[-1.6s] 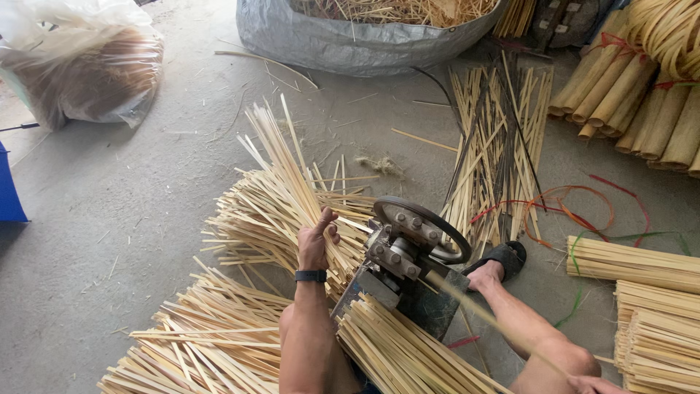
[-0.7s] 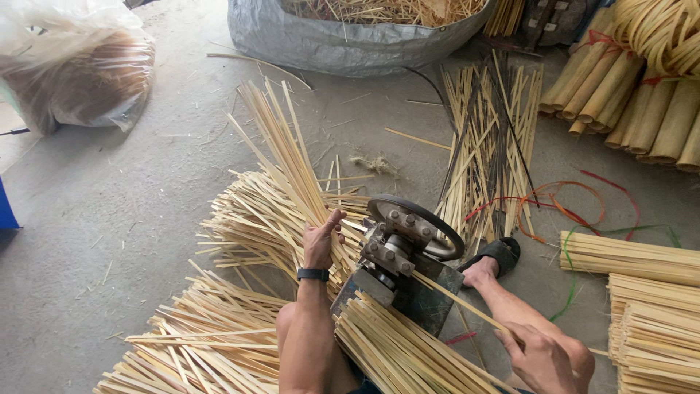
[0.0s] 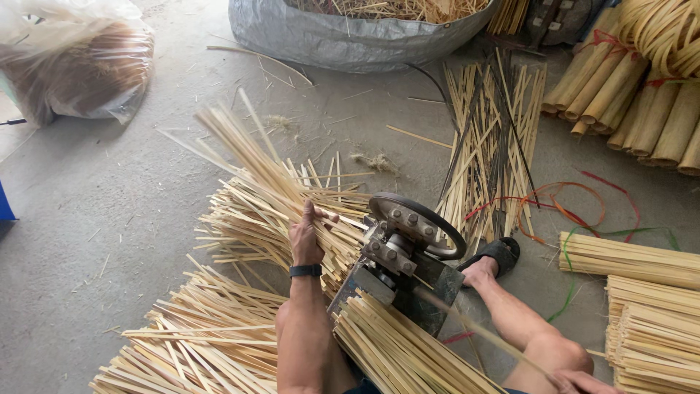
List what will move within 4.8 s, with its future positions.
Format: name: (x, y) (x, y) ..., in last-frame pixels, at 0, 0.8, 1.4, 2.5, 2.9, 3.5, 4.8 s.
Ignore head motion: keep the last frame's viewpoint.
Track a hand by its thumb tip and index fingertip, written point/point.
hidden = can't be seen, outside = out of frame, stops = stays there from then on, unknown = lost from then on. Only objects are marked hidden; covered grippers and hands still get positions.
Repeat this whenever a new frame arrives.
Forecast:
bunch of thin split bamboo strips: (266, 170) (281, 162) (266, 182) (281, 173) (290, 168) (265, 177) (287, 158)
long flat bamboo strip: (509, 349) (309, 194) hidden hidden hidden hidden hidden
long flat bamboo strip: hidden hidden (483, 362) (504, 331) hidden hidden hidden
left hand: (307, 204)/(312, 210) (324, 206)/(321, 206) (305, 205)/(309, 208) (326, 209)/(315, 204) (330, 204)/(329, 204) (304, 204)/(309, 208) (334, 206)/(333, 204)
right hand: (495, 334)/(499, 320) (458, 306)/(445, 297) (463, 319)/(438, 306) (460, 314)/(442, 302) (454, 313)/(438, 301) (470, 321)/(446, 309) (495, 344)/(501, 331)

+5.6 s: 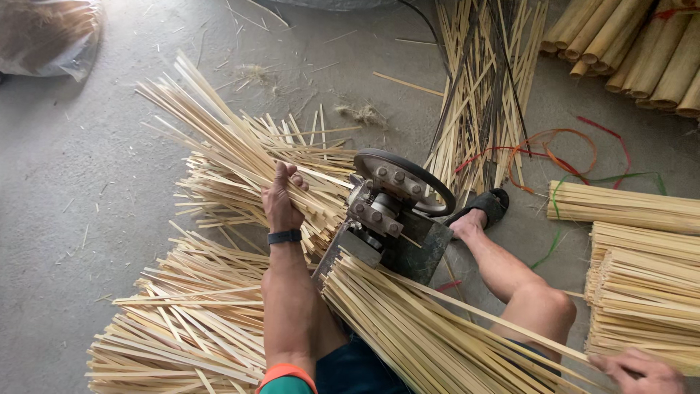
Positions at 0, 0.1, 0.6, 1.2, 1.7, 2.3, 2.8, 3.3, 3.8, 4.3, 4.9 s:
bunch of thin split bamboo strips: (238, 140) (241, 140) (257, 126) (268, 123) (253, 125) (264, 123) (258, 132) (269, 130) (246, 141) (275, 123) (250, 133)
long flat bamboo strip: (520, 329) (537, 335) (525, 301) (234, 128) hidden hidden hidden hidden hidden hidden hidden
long flat bamboo strip: hidden hidden hidden (538, 323) (514, 296) (226, 131) hidden hidden hidden hidden hidden
long flat bamboo strip: hidden hidden hidden hidden hidden (521, 330) (515, 297) hidden hidden hidden hidden
long flat bamboo strip: hidden hidden hidden hidden hidden hidden hidden hidden (537, 310) (465, 265) hidden
left hand: (277, 165)/(284, 168) (278, 166)/(283, 166) (308, 174)/(298, 164) (310, 169)/(308, 166) (299, 171)/(299, 168) (306, 168)/(306, 168) (301, 170)/(304, 169) (313, 169)/(312, 168) (285, 165)/(291, 171) (318, 172)/(317, 171) (291, 165)/(294, 166)
right hand: (594, 361)/(582, 350) (608, 362)/(599, 354) (568, 328)/(570, 323) (540, 329)/(541, 322) (507, 296)/(512, 286) (515, 330)/(514, 327) (516, 299)/(520, 293) (485, 338)/(484, 334) (555, 326)/(556, 317) (488, 316)/(495, 310) (551, 325)/(551, 323)

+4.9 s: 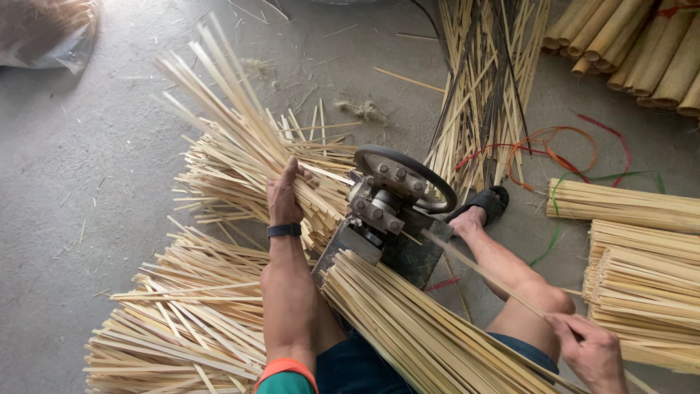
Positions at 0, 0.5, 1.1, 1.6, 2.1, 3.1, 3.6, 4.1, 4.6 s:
bunch of thin split bamboo strips: (250, 127) (270, 117) (275, 119) (272, 117) (255, 139) (266, 128) (256, 130) (264, 131) (268, 125)
long flat bamboo strip: (536, 311) (507, 300) hidden hidden hidden hidden hidden hidden hidden
long flat bamboo strip: hidden hidden (509, 294) (271, 138) hidden hidden hidden hidden hidden
long flat bamboo strip: hidden hidden hidden hidden hidden hidden (490, 317) (502, 287) hidden
left hand: (292, 159)/(295, 160) (319, 167)/(315, 167) (321, 166)/(318, 165) (320, 165)/(322, 165) (294, 158)/(302, 166) (317, 171)/(315, 170) (291, 162)/(298, 164) (307, 165)/(307, 165) (309, 165)/(314, 166)
right hand: (550, 322)/(550, 320) (511, 301)/(512, 297) (491, 284)/(487, 276) (483, 319)/(481, 315) (534, 328)/(538, 321) (482, 287)/(486, 274) (511, 327)/(514, 323) (483, 291)/(487, 273) (479, 327)/(478, 328)

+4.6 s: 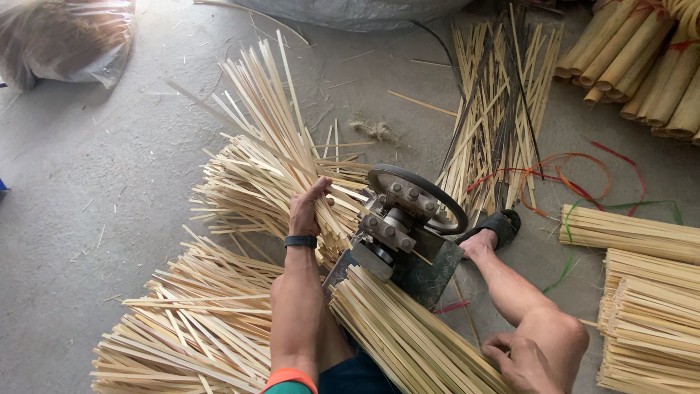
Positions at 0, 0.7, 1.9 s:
bunch of thin split bamboo strips: (284, 140) (267, 150) (284, 136)
left hand: (321, 180)/(326, 181) (306, 178)/(309, 178) (317, 178)/(322, 178)
right hand: (486, 349)/(485, 349) (527, 361)/(527, 351) (534, 354)/(534, 349)

